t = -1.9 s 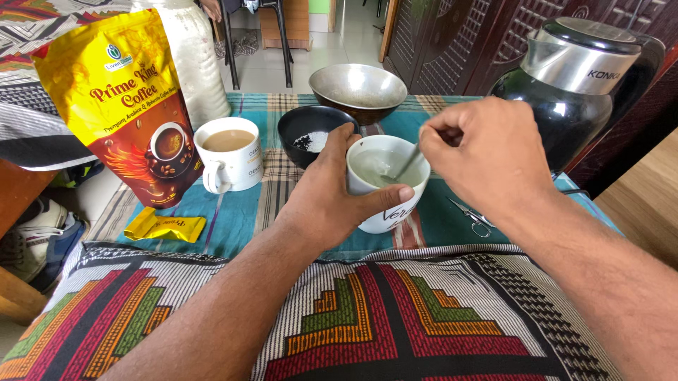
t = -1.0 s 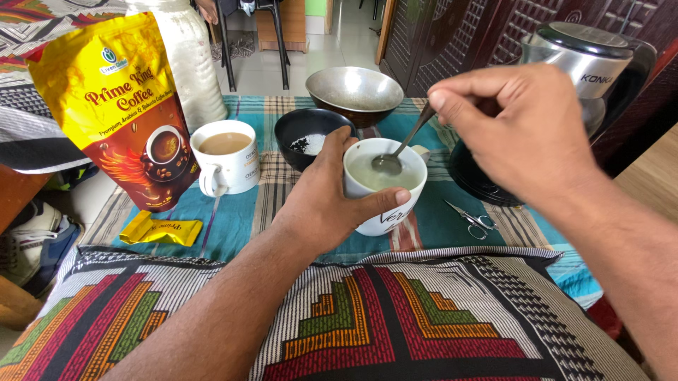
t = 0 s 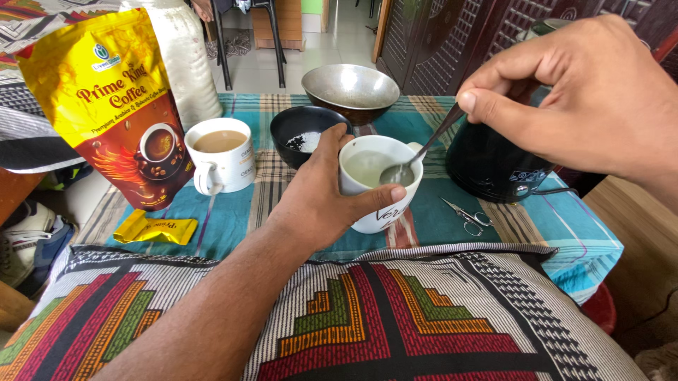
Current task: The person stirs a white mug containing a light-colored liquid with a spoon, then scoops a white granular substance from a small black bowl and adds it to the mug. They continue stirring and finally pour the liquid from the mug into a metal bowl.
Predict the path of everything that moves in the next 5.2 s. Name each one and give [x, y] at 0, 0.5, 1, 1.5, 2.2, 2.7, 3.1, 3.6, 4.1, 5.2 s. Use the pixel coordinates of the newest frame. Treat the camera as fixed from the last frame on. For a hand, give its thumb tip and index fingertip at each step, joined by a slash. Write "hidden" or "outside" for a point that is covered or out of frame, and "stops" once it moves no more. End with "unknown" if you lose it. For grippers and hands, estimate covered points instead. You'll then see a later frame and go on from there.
metal spoon: [429, 143] [437, 135] [427, 145] [425, 101] [439, 123] [437, 130] [421, 148] [418, 163] [424, 164] [430, 157]
left hand: [401, 194]/[336, 127] [400, 205]/[336, 130] [354, 141]/[346, 138] [373, 153]/[360, 146] [320, 136]/[306, 141] [318, 137]/[306, 141] [327, 143]/[307, 172] [409, 201]/[352, 146] [393, 207]/[335, 148] [427, 194]/[370, 123]
right hand: [477, 100]/[476, 91] [485, 86]/[486, 88] [475, 110]/[471, 112] [504, 47]/[497, 56] [507, 81]/[497, 89] [501, 96]/[492, 97] [462, 121]/[461, 113] [461, 133]/[459, 131] stops

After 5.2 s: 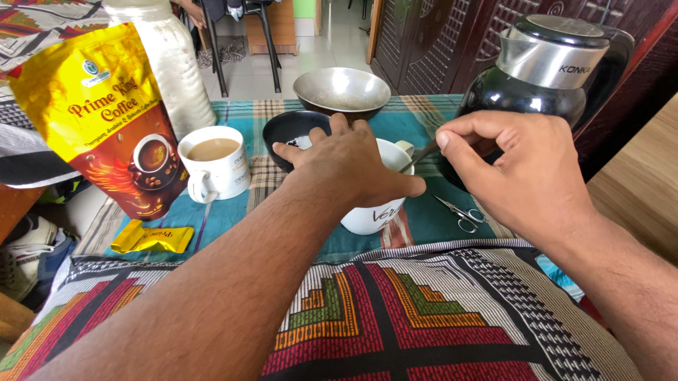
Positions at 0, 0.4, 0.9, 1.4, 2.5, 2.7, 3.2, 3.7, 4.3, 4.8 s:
metal spoon: [415, 160] [405, 169] [373, 167] [381, 171] [393, 167] [372, 166] [396, 174] [357, 150] [358, 164] [379, 163]
left hand: [416, 196]/[358, 128] [377, 218]/[323, 163] [318, 179]/[308, 184] [365, 209]/[313, 143] [356, 219]/[330, 160] [357, 220]/[332, 163] [357, 218]/[333, 167] [361, 159]/[357, 150] [356, 161]/[350, 146] [383, 153]/[379, 147]
right hand: [446, 139]/[443, 135] [435, 148]/[431, 141] [388, 150]/[385, 146] [398, 153]/[392, 148] [400, 149]/[407, 142] [384, 150]/[390, 149] [403, 159]/[413, 150] [377, 138]/[371, 128] [417, 218]/[411, 223] [411, 221]/[412, 238]

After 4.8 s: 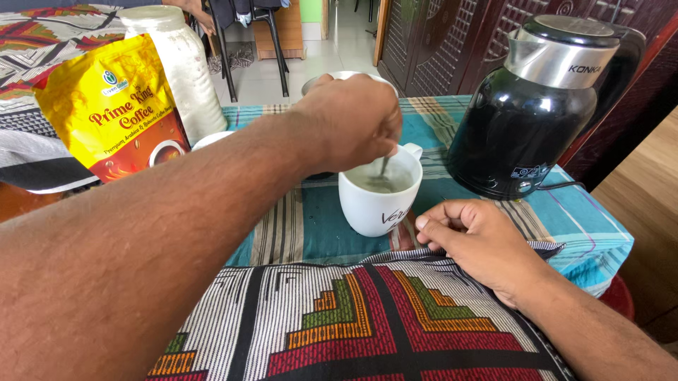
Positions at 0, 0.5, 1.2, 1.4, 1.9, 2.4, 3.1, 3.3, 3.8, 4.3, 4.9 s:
metal spoon: [385, 164] [379, 164] [358, 159] [358, 166] [359, 167] [367, 172] [360, 164] [364, 172] [356, 163] [369, 172] [358, 163]
left hand: [388, 153]/[384, 148] [376, 152]/[366, 149] [351, 148]/[345, 145] [357, 158]/[351, 149] [359, 157]/[345, 154] [362, 160]/[351, 163] [359, 154]/[353, 155] [369, 158]/[349, 166] [357, 153]/[349, 150] [369, 160]/[345, 172] [358, 155]/[353, 152]
right hand: [417, 221]/[419, 238] [416, 221]/[417, 239] [407, 255]/[438, 268] [409, 240]/[430, 261] [456, 227]/[448, 202] [455, 226]/[445, 206] [448, 225]/[438, 209] [447, 226]/[438, 210] [446, 226]/[437, 211] [444, 224]/[435, 212] [440, 221]/[435, 213]

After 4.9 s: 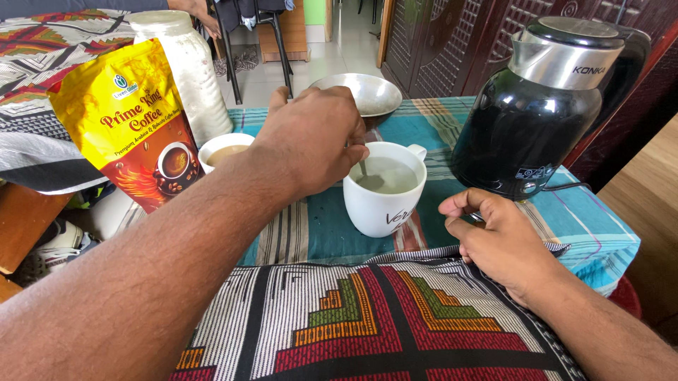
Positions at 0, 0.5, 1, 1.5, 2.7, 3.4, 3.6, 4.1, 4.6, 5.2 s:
metal spoon: [362, 164] [379, 170] [360, 168] [358, 168] [363, 174] [360, 176] [372, 172] [364, 178] [363, 172] [367, 171]
left hand: [363, 156]/[357, 153] [378, 162]/[356, 170] [358, 159]/[345, 155] [354, 157]/[350, 156] [362, 160]/[347, 168] [358, 162]/[347, 168] [368, 158]/[354, 167] [360, 153]/[353, 160] [360, 154]/[350, 164] [366, 150]/[351, 168]
right hand: [444, 222]/[439, 214] [444, 221]/[440, 213] [443, 221]/[439, 213] [436, 221]/[436, 216] [443, 212]/[438, 215] [436, 219]/[440, 236] [441, 220]/[439, 230] [498, 220]/[482, 201] [463, 225]/[452, 216] [451, 221]/[443, 218]

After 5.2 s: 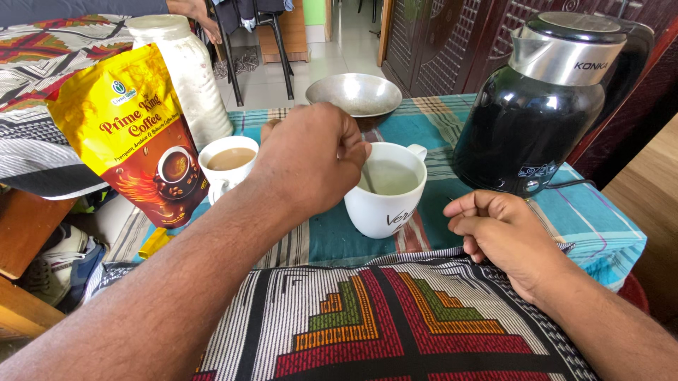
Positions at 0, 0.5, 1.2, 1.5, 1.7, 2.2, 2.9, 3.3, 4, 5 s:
metal spoon: [366, 173] [349, 147] [351, 142] [352, 147] [351, 147] [368, 132] [359, 153] [383, 147] [387, 145] [362, 174]
left hand: [364, 152]/[349, 170] [338, 112]/[326, 122] [355, 89]/[332, 76] [355, 103]/[329, 75] [351, 97]/[324, 74] [358, 82]/[340, 86] [356, 118]/[340, 116] [363, 100]/[342, 114] [366, 101]/[348, 106] [368, 153]/[341, 169]

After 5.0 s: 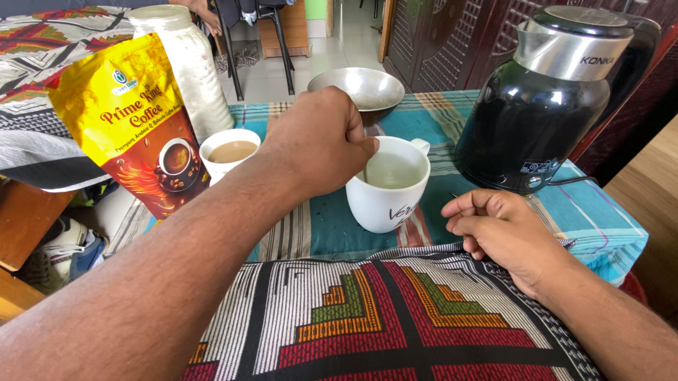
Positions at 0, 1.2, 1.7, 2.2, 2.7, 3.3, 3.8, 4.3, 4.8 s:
metal spoon: [364, 169] [366, 152] [383, 161] [362, 162] [370, 169] [359, 155] [364, 162] [357, 155] [367, 158]
left hand: [370, 148]/[344, 164] [371, 132]/[357, 141] [384, 140]/[364, 157] [355, 146]/[350, 153] [372, 153]/[353, 167] [353, 141]/[343, 150] [361, 146]/[341, 162] [352, 139]/[340, 149] [364, 138]/[340, 155]

